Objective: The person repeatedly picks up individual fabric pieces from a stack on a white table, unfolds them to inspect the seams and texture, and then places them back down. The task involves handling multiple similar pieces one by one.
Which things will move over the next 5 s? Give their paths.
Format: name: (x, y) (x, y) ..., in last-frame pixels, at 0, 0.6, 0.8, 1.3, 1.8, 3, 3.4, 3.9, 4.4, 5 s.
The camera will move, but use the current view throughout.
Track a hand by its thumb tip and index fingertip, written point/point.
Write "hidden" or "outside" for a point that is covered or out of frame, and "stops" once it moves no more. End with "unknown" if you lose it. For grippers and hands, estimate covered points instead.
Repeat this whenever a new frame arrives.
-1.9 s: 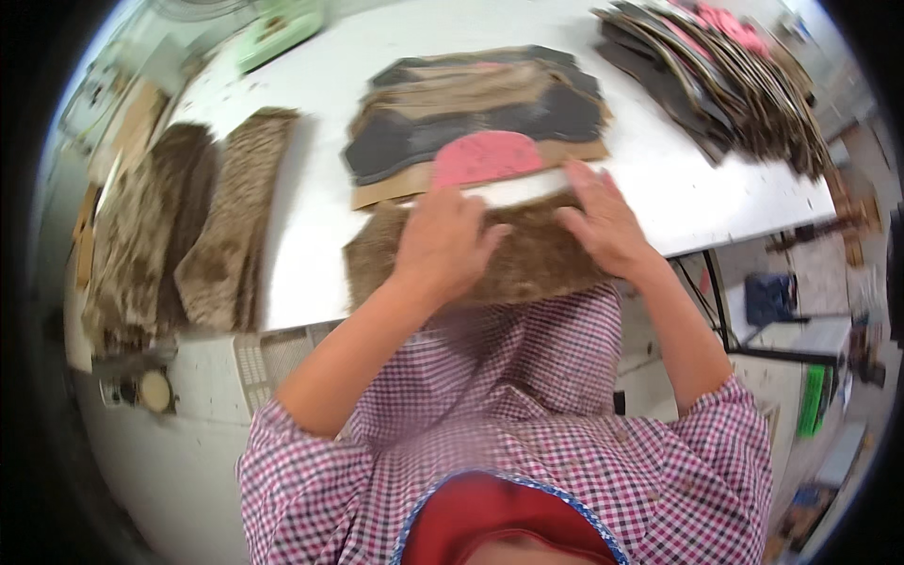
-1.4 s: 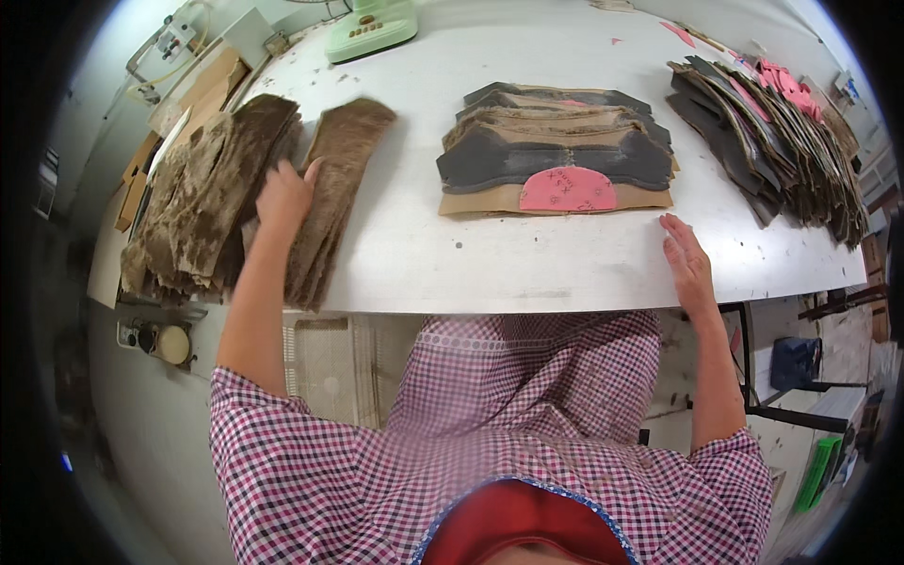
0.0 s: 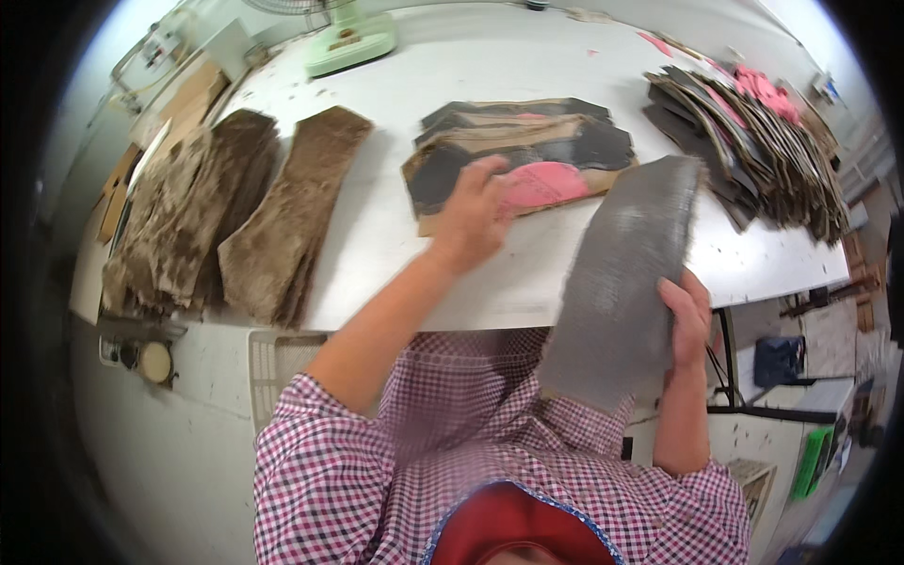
brown fur lining with gray backing: (621, 282) (560, 221) (583, 252) (569, 284) (558, 237) (583, 228) (585, 224) (555, 274) (584, 305) (558, 269)
tan leather shoe upper with pink patch: (520, 169) (543, 225) (505, 245) (498, 291) (480, 278) (501, 285) (507, 279) (480, 309) (477, 328) (474, 312)
left hand: (520, 212)/(521, 184) (547, 269)/(550, 229) (499, 274)/(520, 257) (471, 325)/(513, 290) (481, 329)/(520, 282) (517, 345)/(516, 307) (495, 358)/(506, 293) (421, 265)/(465, 241) (433, 307)/(482, 281) (428, 277)/(469, 247)
right hand: (663, 283)/(643, 262) (546, 314)/(572, 248) (602, 266)/(590, 260) (544, 274)/(532, 269) (582, 301)/(586, 282) (596, 305)/(590, 306) (595, 306)/(597, 300) (572, 346)/(574, 327) (593, 260)/(572, 249) (565, 336)/(587, 308)

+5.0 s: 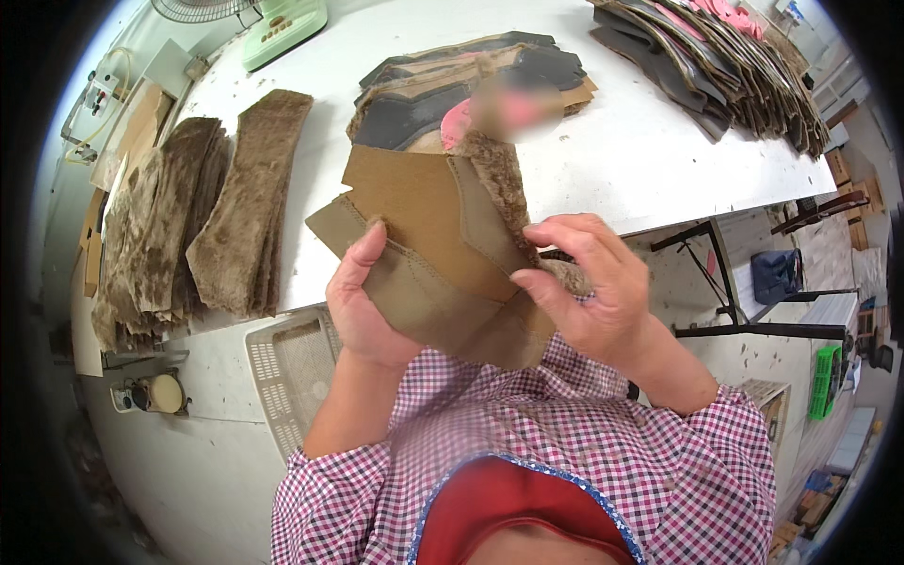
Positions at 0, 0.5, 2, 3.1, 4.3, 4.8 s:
brown fur lining with gray backing: (503, 191) (499, 179) (526, 195) (550, 223) (514, 207) (520, 202)
tan leather shoe upper with pink patch: (441, 261) (436, 261) (485, 279) (444, 233) (421, 184) (422, 183)
left hand: (369, 231)/(409, 191) (368, 256)/(411, 206) (442, 267)/(479, 224) (468, 346)/(478, 275) (452, 306)/(457, 248) (484, 275)/(467, 237)
right hand: (529, 265)/(546, 229) (521, 294)/(533, 268) (543, 217)/(547, 241) (568, 179)/(556, 184) (537, 300)/(546, 277) (536, 277)/(545, 256)

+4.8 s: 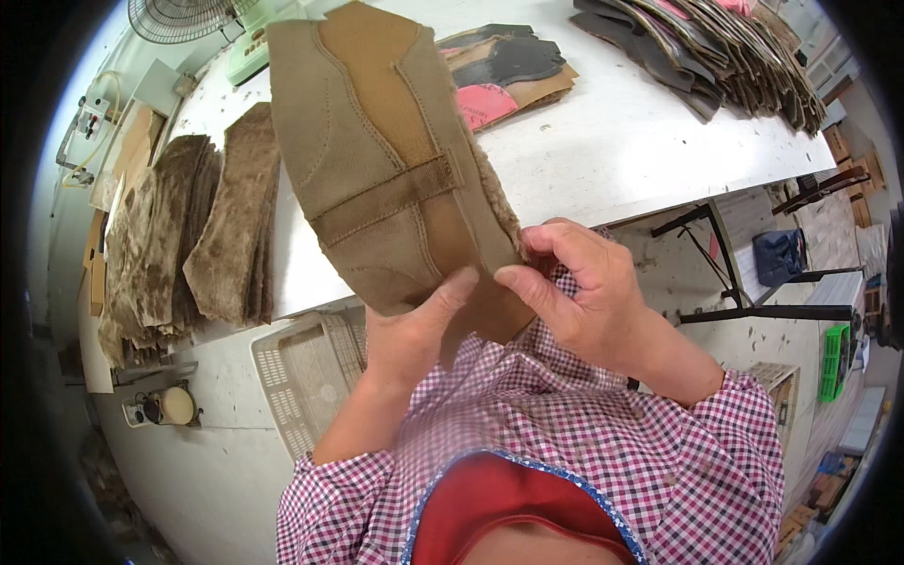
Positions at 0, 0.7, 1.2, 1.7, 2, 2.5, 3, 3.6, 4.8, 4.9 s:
brown fur lining with gray backing: (496, 195) (519, 188) (547, 151) (610, 71) (562, 138) (511, 210) (545, 196) (529, 204) (510, 230) (510, 229)
tan leather shoe upper with pink patch: (395, 184) (420, 179) (459, 178) (504, 169) (500, 146) (503, 256) hidden hidden hidden hidden
left hand: (463, 271)/(446, 234) (492, 291)/(471, 251) (529, 306)/(506, 263) (549, 325)/(532, 285) (479, 296)/(465, 260) (483, 272)/(471, 227) (457, 272)/(459, 251) (443, 285)/(452, 268) (464, 242)/(483, 198) (465, 243)/(482, 199)
right hand: (516, 270)/(524, 249) (526, 252)/(521, 241) (544, 228)/(535, 220) (627, 100)/(604, 88) (650, 80)/(634, 71) (570, 173)/(580, 160) (490, 222)/(455, 185) (477, 246)/(436, 208) (591, 164)/(596, 149) (591, 165)/(596, 150)

